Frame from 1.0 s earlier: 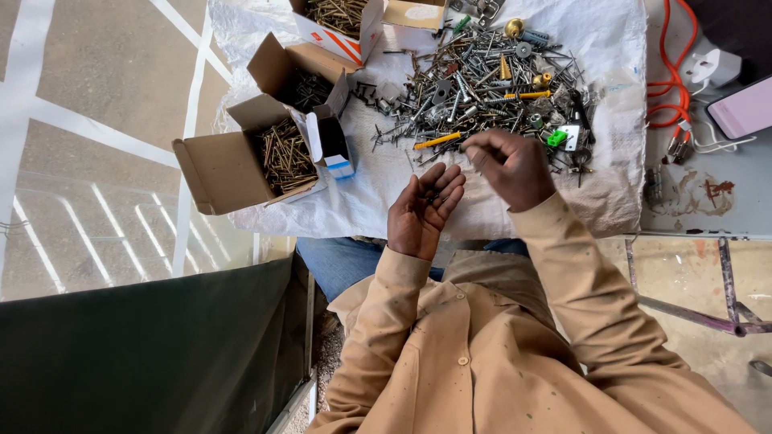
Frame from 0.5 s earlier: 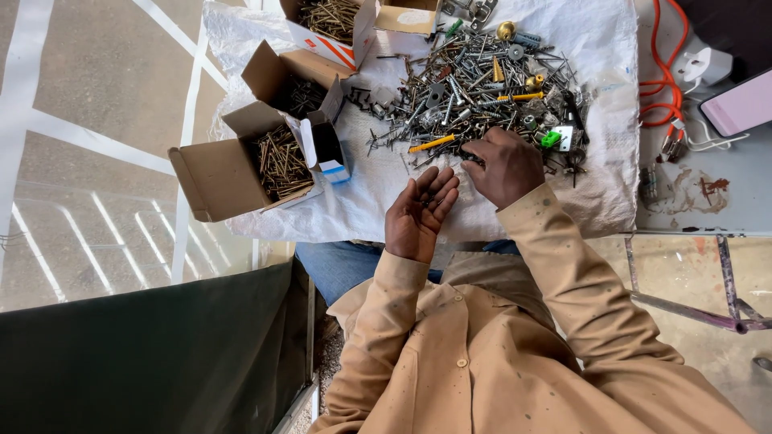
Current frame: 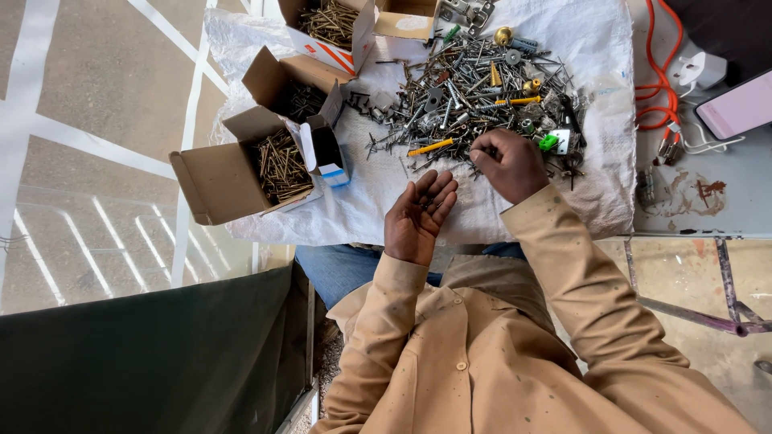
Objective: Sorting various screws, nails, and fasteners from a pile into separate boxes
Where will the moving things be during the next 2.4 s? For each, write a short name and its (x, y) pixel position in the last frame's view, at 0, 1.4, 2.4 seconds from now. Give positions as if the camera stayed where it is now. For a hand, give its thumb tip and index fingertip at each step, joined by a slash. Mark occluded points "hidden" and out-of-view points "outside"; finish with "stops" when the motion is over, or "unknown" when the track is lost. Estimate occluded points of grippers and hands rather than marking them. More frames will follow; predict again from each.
small black screw: (490, 152) (434, 194) hidden
left hand: (411, 185)/(436, 174) (407, 184)/(432, 174) (405, 188)/(424, 190)
right hand: (474, 152)/(472, 148) (434, 193)/(426, 178) (420, 166)/(423, 165)

